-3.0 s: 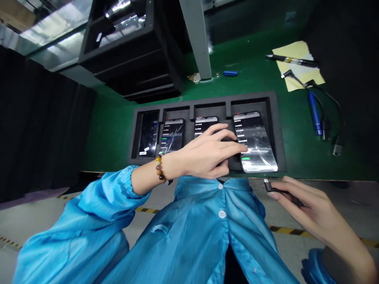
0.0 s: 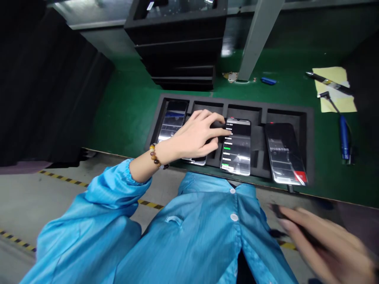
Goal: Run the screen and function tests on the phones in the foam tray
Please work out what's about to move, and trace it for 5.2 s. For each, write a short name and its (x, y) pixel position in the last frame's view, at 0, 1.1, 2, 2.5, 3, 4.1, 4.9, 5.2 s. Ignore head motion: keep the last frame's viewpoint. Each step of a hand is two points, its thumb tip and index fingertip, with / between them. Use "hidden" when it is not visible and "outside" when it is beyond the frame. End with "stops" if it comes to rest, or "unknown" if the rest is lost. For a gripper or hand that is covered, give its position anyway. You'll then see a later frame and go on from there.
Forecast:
black USB adapter cable: (293, 223) (244, 186) (240, 182) stops
black USB adapter cable: (339, 114) (339, 114) (335, 94) hidden hidden (200, 175) (198, 169) (203, 172)
blue stylus pen: (344, 138) (344, 138) (344, 138) (344, 138) (344, 138) (344, 138) (344, 138) (351, 150)
left hand: (216, 139)/(230, 135) (235, 123)/(244, 112) (204, 123)/(213, 119) (195, 123)/(203, 117) (197, 129)/(204, 122) (194, 122)/(202, 111) (198, 121)/(206, 108) (181, 123)/(194, 110)
right hand: (285, 231)/(278, 217) (240, 189)/(236, 182) (339, 77)/(348, 95) unknown

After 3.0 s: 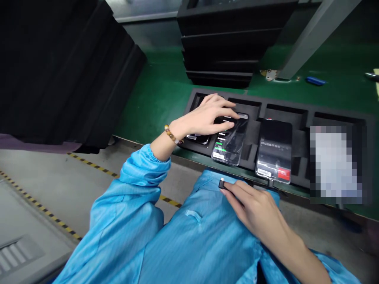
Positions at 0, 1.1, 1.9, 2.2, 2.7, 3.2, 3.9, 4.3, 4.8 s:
black USB adapter cable: hidden (229, 173) (231, 168) (244, 173) stops
blue stylus pen: outside outside outside outside outside outside outside outside (343, 206)
left hand: (234, 126)/(239, 119) (231, 119)/(238, 108) (236, 118)/(242, 106) (221, 118)/(233, 106) (175, 126)/(173, 112) (160, 128)/(166, 121) (162, 125)/(170, 120) (165, 122)/(173, 120) (169, 124)/(178, 124)

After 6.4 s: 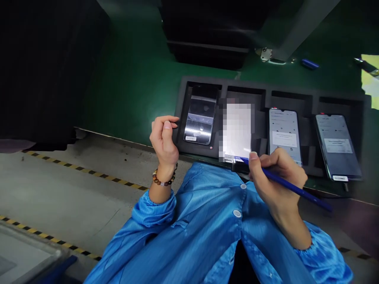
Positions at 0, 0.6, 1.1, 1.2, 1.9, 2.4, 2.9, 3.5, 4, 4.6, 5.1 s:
black USB adapter cable: (338, 196) (338, 196) (338, 196) (338, 196) (338, 196) (338, 196) (338, 196) (351, 198) (341, 195) (338, 194) (338, 193)
black USB adapter cable: (239, 171) (239, 171) (239, 171) (239, 171) (239, 171) (239, 171) (239, 171) (239, 171) (255, 175) stops
blue stylus pen: (284, 183) (283, 180) (347, 196) (361, 185) outside stops
left hand: (166, 122)/(178, 122) (166, 123)/(179, 123) (167, 121)/(179, 123) (168, 118)/(179, 122) (239, 146)/(250, 135) (244, 150)/(254, 139) (240, 146)/(248, 134) (225, 168)/(222, 174) (243, 163)/(245, 166) (242, 160)/(246, 169) (244, 161)/(245, 169)
right hand: (247, 158)/(261, 173) (247, 156)/(261, 172) (293, 155)/(310, 169) unknown

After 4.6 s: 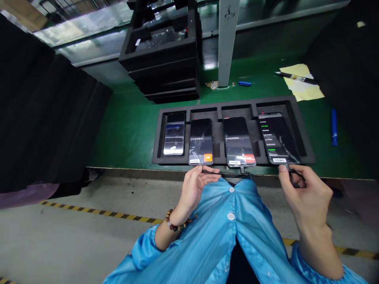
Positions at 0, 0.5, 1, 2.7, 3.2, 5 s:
black USB adapter cable: (298, 177) (298, 176) (255, 177) (314, 112) (314, 112) hidden
left hand: (204, 164)/(213, 171) (204, 164)/(213, 171) (205, 164)/(213, 172) (237, 148)/(238, 135) (189, 183)/(204, 175) (188, 167)/(196, 157)
right hand: (281, 169)/(285, 169) (282, 170)/(287, 172) (237, 173)/(245, 170) (244, 155)/(240, 139) (305, 164)/(297, 155) unknown

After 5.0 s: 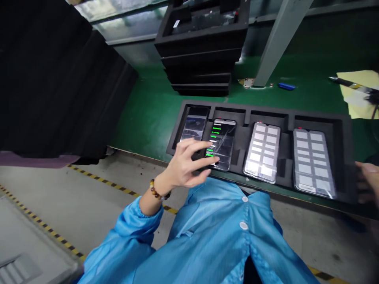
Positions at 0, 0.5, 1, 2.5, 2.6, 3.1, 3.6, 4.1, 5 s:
black foam tray of phones: hidden (259, 150) (255, 149) (246, 148) stops
left hand: (207, 169)/(217, 161) (178, 136)/(175, 135) (173, 139)/(173, 143) (204, 144)/(214, 134) (205, 151)/(214, 138) (201, 174)/(210, 163) (208, 178)/(220, 168) (214, 168)/(232, 158) (218, 133)/(231, 119)

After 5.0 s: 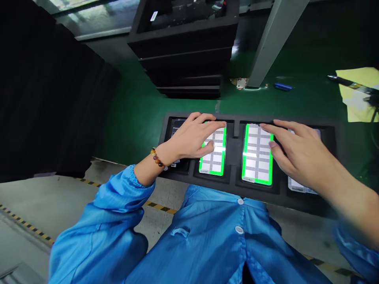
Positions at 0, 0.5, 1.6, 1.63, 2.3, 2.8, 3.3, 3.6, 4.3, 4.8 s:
left hand: (211, 142)/(224, 127) (200, 137)/(208, 126) (197, 184)/(211, 175) (196, 182)/(210, 173) (202, 173)/(214, 163) (216, 170)/(227, 160) (219, 163)/(229, 152) (200, 153)/(209, 143) (206, 146)/(209, 133) (218, 151)/(224, 137)
right hand: (271, 143)/(262, 127) (269, 138)/(260, 124) (279, 199)/(263, 184) (277, 197)/(262, 181) (271, 184)/(257, 164) (286, 177)/(271, 159) (289, 168)/(275, 150) (258, 161)/(245, 143) (257, 151)/(246, 132) (276, 155)/(263, 137)

